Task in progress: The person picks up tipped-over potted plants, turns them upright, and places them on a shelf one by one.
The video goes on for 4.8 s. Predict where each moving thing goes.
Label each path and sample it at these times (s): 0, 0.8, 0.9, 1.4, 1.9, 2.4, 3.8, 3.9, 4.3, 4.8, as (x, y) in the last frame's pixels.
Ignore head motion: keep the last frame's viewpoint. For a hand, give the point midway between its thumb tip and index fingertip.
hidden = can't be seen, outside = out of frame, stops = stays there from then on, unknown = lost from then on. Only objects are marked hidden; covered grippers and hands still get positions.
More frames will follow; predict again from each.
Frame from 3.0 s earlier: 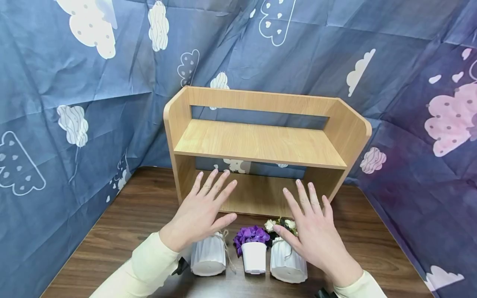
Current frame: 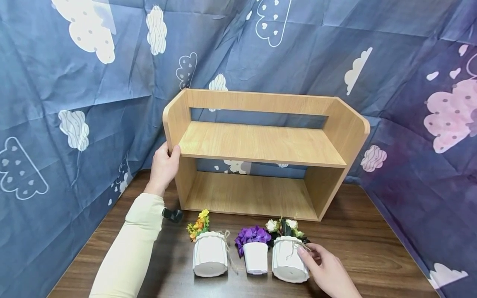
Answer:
white pot with pink and white roses: (289, 252) (289, 252) (289, 252) (290, 252) (292, 252) (296, 245) stops
right hand: (310, 247) (304, 246) (304, 246) (303, 248) (307, 248) (311, 246) (312, 252) stops

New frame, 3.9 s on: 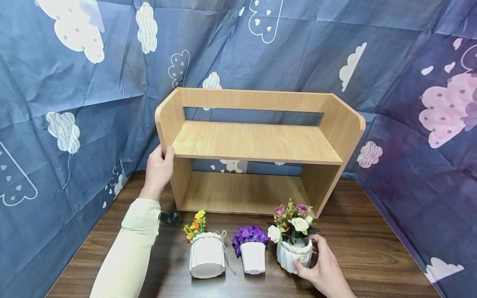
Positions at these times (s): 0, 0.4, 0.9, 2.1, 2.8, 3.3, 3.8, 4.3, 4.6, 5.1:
white pot with pink and white roses: (294, 244) (292, 247) (293, 247) (292, 246) (297, 240) (304, 221) (311, 199) (317, 171) (320, 159) (321, 145)
right hand: (309, 251) (310, 255) (310, 254) (301, 246) (306, 240) (314, 222) (323, 202) (329, 174) (333, 164) (335, 147)

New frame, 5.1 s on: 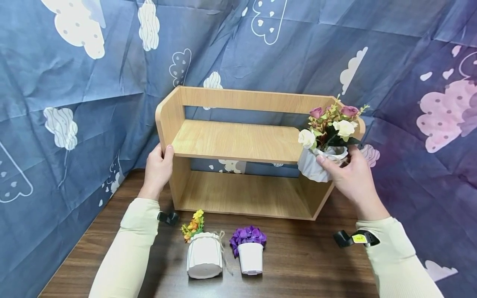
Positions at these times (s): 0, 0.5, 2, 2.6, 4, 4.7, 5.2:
white pot with pink and white roses: (322, 147) (321, 141) (310, 129) stops
right hand: (335, 149) (330, 143) (324, 130) (331, 147) (312, 189) (300, 210) (296, 221)

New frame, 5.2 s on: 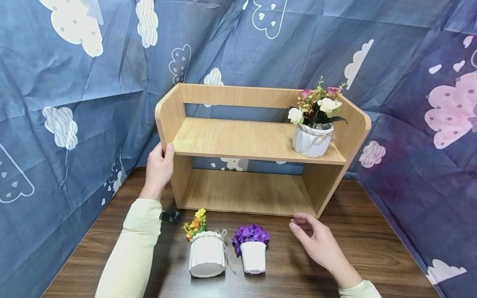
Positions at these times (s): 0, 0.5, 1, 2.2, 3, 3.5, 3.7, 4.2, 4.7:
small white pot with purple flowers: (252, 248) (252, 248) (252, 248) (251, 247) (251, 248) (254, 242) stops
right hand: (299, 220) (291, 231) (282, 239) (264, 247) (262, 251) (266, 245) stops

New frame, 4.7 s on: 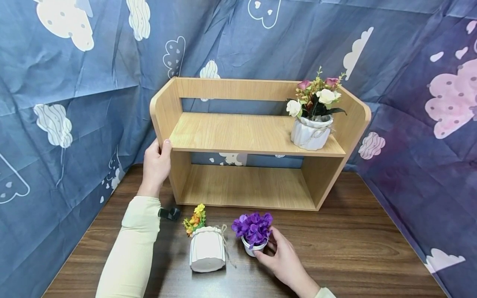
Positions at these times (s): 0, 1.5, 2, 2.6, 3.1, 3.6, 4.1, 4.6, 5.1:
small white pot with purple flowers: (253, 233) (254, 232) (259, 214) (261, 183) (263, 159) (263, 141) (260, 132) (261, 129) (259, 124)
right hand: (265, 240) (264, 237) (269, 219) (273, 190) (275, 165) (273, 147) (271, 140) (271, 133) (269, 128)

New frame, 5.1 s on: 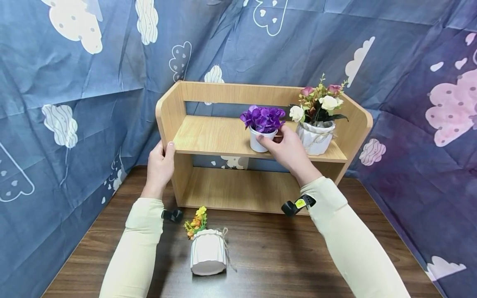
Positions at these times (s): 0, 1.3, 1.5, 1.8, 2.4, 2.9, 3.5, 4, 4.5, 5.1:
right hand: (272, 133) (279, 135) (282, 138) (284, 144) (279, 160) (271, 173) (260, 187) (252, 198) (243, 210) (236, 221)

